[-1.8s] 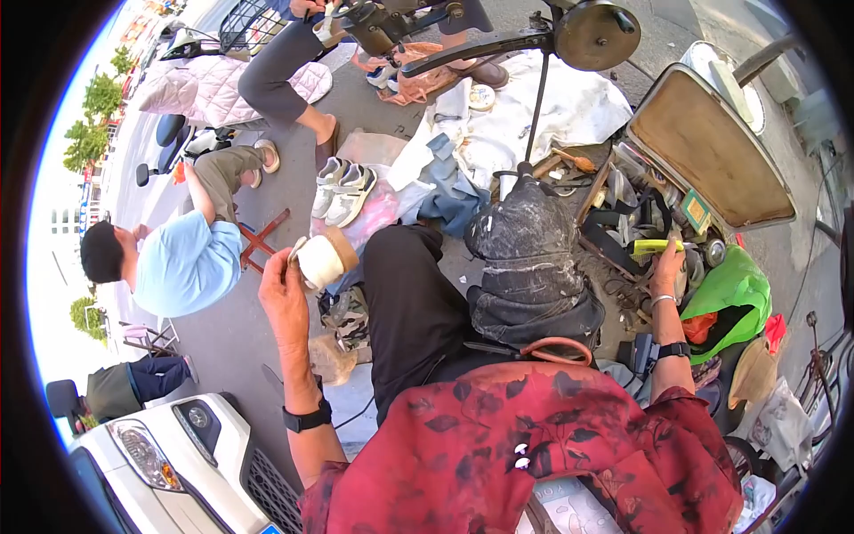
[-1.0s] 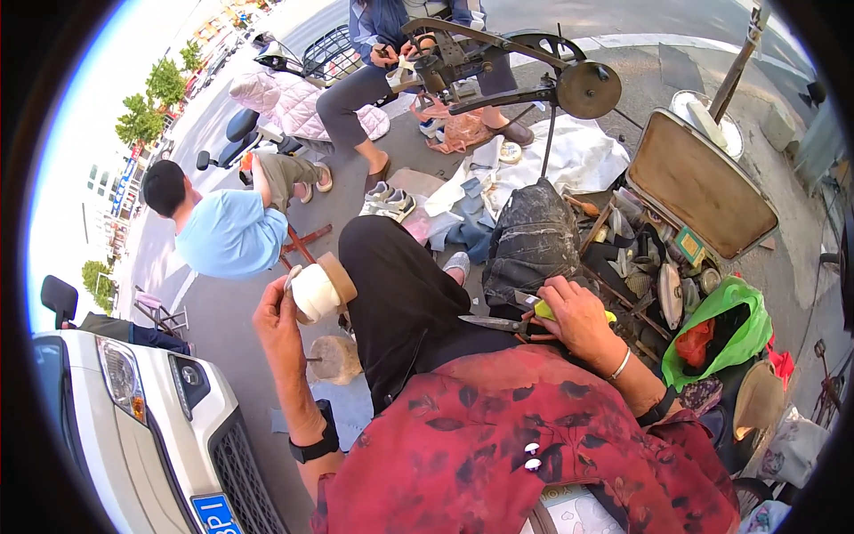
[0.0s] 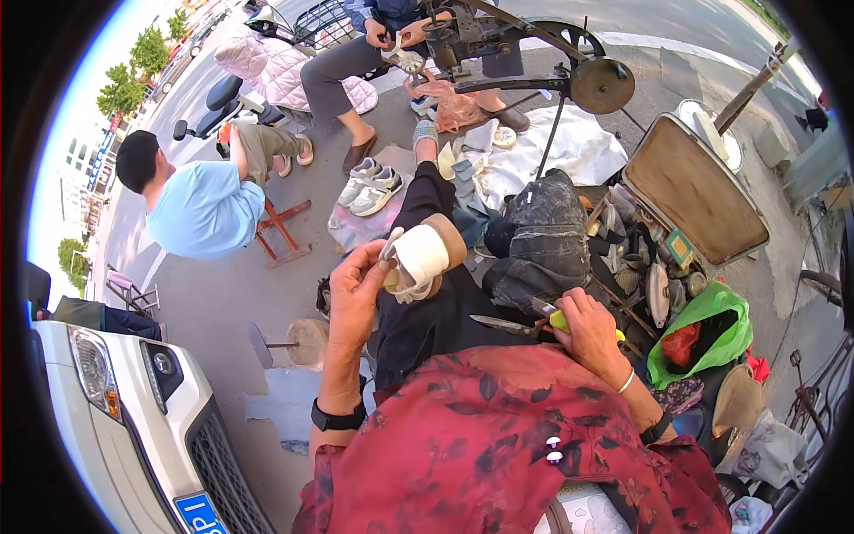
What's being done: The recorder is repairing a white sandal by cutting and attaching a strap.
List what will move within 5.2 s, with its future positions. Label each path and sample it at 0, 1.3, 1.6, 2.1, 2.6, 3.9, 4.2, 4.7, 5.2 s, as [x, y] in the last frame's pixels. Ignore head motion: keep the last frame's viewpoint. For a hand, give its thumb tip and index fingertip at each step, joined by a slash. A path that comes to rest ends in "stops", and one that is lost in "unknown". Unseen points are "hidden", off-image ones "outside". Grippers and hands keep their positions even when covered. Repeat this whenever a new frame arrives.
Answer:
white sandal with tan sole: [424, 256] [501, 320] [498, 325] [512, 324] [509, 322] [496, 315] [465, 311] [465, 309] [463, 301]
yellow utility knife: [566, 322] [534, 290] [529, 298] [537, 294] [535, 291] [539, 294] [505, 299] [511, 292] [535, 276]
left hand: [393, 259]/[399, 244] [486, 294]/[494, 274] [496, 313]/[503, 295] [516, 311]/[529, 290] [515, 302]/[528, 286] [470, 212]/[479, 216] [466, 222]/[473, 226] [480, 263]/[492, 249] [478, 242]/[487, 233]
right hand: [558, 327]/[565, 308] [519, 278]/[514, 271] [515, 295]/[510, 288] [525, 291]/[519, 285] [523, 288]/[518, 281] [521, 294]/[517, 282] [493, 308]/[491, 289] [502, 302]/[499, 281] [532, 269]/[529, 263]

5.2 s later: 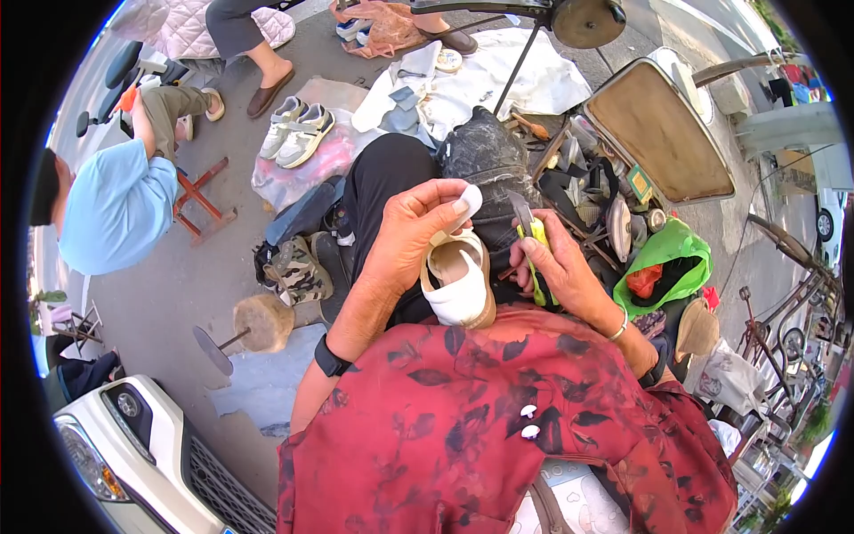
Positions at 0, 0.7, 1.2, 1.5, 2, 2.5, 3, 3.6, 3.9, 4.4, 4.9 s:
yellow utility knife: [535, 240] [519, 223] [521, 224] [521, 225] [523, 227] [520, 225] [520, 221] [526, 230] stops
left hand: [468, 205]/[475, 191] [474, 201]/[479, 191] [476, 203]/[479, 194] [474, 202]/[478, 194] [475, 201]/[477, 192] [475, 203]/[477, 194] [478, 213]/[482, 207] [480, 212]/[484, 206] [477, 212]/[481, 206] stops
right hand: [535, 235]/[524, 222] [515, 226]/[508, 211] [515, 227]/[508, 212] [515, 228]/[508, 213] [516, 232]/[510, 216] [515, 231]/[509, 215] [513, 228]/[506, 214] [519, 236]/[509, 220] stops

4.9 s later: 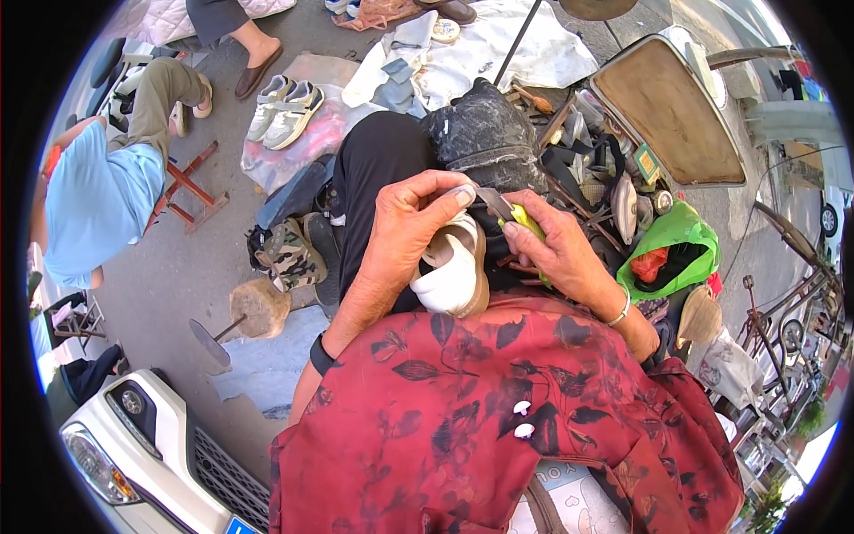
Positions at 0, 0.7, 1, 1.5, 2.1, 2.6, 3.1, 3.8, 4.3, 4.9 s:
yellow utility knife: [523, 220] [521, 221] [522, 222] [522, 225] [524, 229] [513, 232] [515, 235] [507, 227] [508, 225] [502, 181]
left hand: [469, 197]/[473, 187] [472, 204]/[475, 197] [470, 209]/[475, 201] [474, 207]/[477, 202] [489, 193]/[492, 188] [474, 200]/[480, 191] [460, 215]/[466, 203] [461, 206]/[463, 197] [455, 202]/[460, 195] [462, 209]/[465, 201]
right hand: [513, 228]/[504, 205] [512, 228]/[500, 211] [514, 231]/[506, 217] [515, 232]/[506, 219] [521, 224]/[510, 216] [508, 230]/[496, 223] [505, 231]/[494, 224] [499, 224]/[488, 220] [499, 230]/[488, 219] [483, 199]/[482, 194]

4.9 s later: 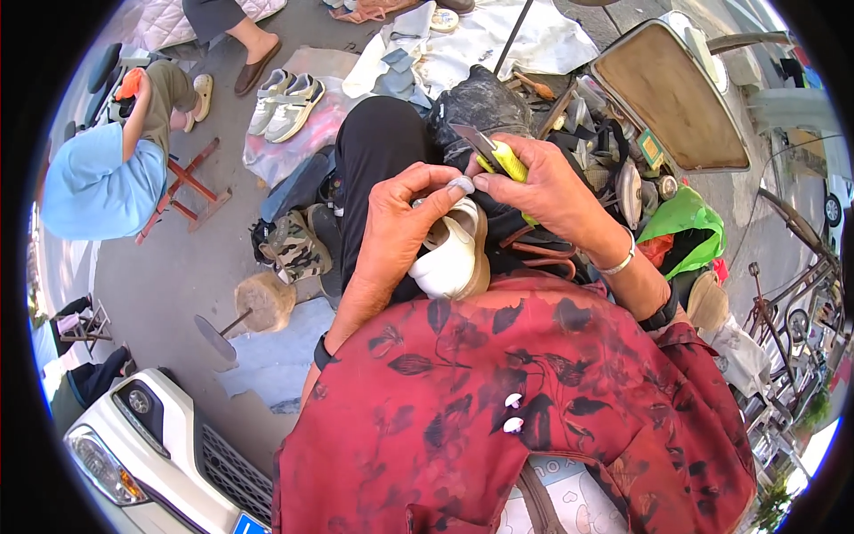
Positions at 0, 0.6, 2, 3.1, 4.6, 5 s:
yellow utility knife: [504, 162] [496, 158] [530, 209] [515, 206] [504, 202] [510, 198]
left hand: [465, 191]/[468, 184] [457, 184]/[449, 185] [448, 175]/[454, 176] [454, 179]/[457, 183] [439, 189]/[444, 190] [423, 190]/[429, 184]
right hand: [486, 180]/[485, 176] [478, 177]/[483, 170] [545, 247]/[526, 201] [541, 235]/[531, 182] [529, 229]/[516, 186] [538, 228]/[527, 183]

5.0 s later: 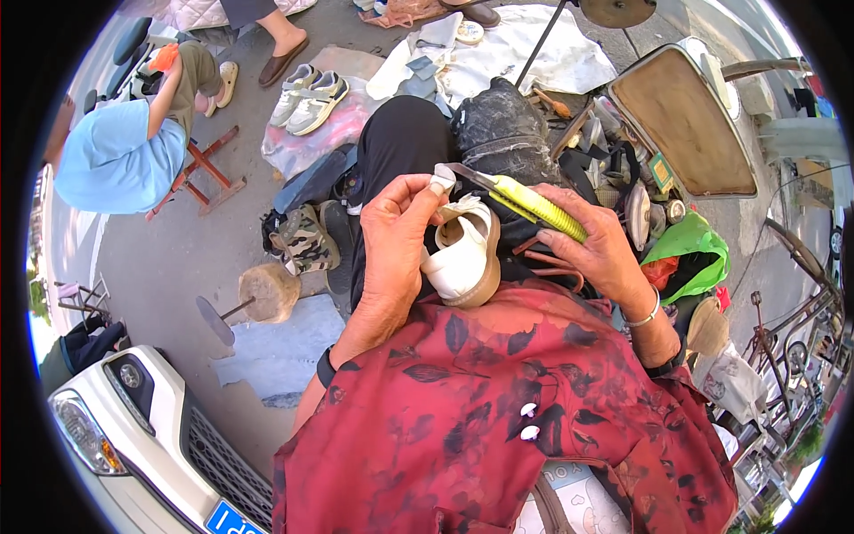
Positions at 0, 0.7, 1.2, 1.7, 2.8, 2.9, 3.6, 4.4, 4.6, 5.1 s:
yellow utility knife: [526, 202] [521, 207] [516, 203] [511, 204] [566, 165] [586, 159] [605, 191] stops
large scissors with reddish-brown handles: [520, 252] [520, 252] [520, 252] [520, 252] [520, 252] [520, 252] [520, 252] [580, 264] [600, 228] [518, 189]
left hand: [443, 187]/[448, 182] [436, 186]/[442, 182] [439, 190]/[442, 184] [432, 197]/[438, 190] [446, 199]/[433, 148] [451, 202]/[437, 146] [444, 198]/[446, 163] [448, 195]/[448, 158] [448, 193]/[450, 163] [447, 193]/[451, 172]
right hand: [550, 233]/[543, 189] [544, 235]/[535, 194] [541, 228]/[529, 185] [536, 227]/[521, 187] [587, 193]/[573, 173] [604, 182]/[589, 168] [647, 199]/[643, 188] [606, 282]/[610, 258] [613, 264]/[619, 227] [540, 220]/[550, 178]

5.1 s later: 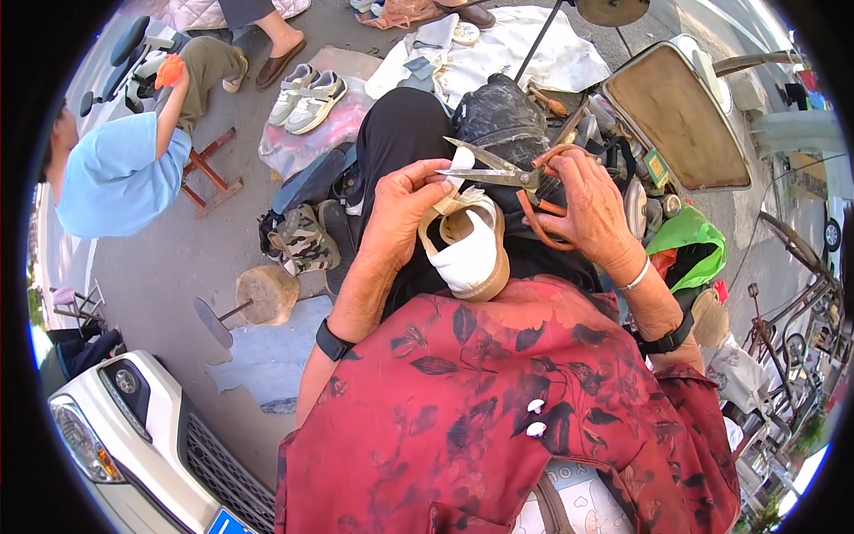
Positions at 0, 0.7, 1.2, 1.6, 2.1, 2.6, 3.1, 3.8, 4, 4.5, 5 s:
white sandal with tan sole: [466, 246] [468, 244] [464, 242] [461, 233] [477, 242] [370, 198] [213, 201] [156, 273] [143, 278] [234, 220] [322, 199]
large scissors with reddish-brown handles: [523, 179] [522, 189] [585, 153] [591, 227] [603, 192] [596, 192] [585, 196] [598, 188] stops
left hand: [453, 184]/[456, 164] [458, 185]/[463, 169] [456, 187]/[462, 168] [420, 203]/[421, 185] [500, 255]/[478, 215] [350, 215]/[321, 156] [161, 276]/[133, 216] [128, 358]/[99, 313] [128, 365]/[99, 328] [200, 292]/[181, 272] [282, 241]/[275, 233]
right hand: [545, 210]/[555, 167] [538, 218]/[542, 180] [579, 178]/[590, 170] [590, 232]/[596, 235] [607, 198]/[604, 201] [603, 198]/[608, 197] [592, 191]/[597, 189] [624, 176]/[630, 173] [596, 101]/[589, 79] [434, 259]/[415, 223] [445, 268]/[417, 248]

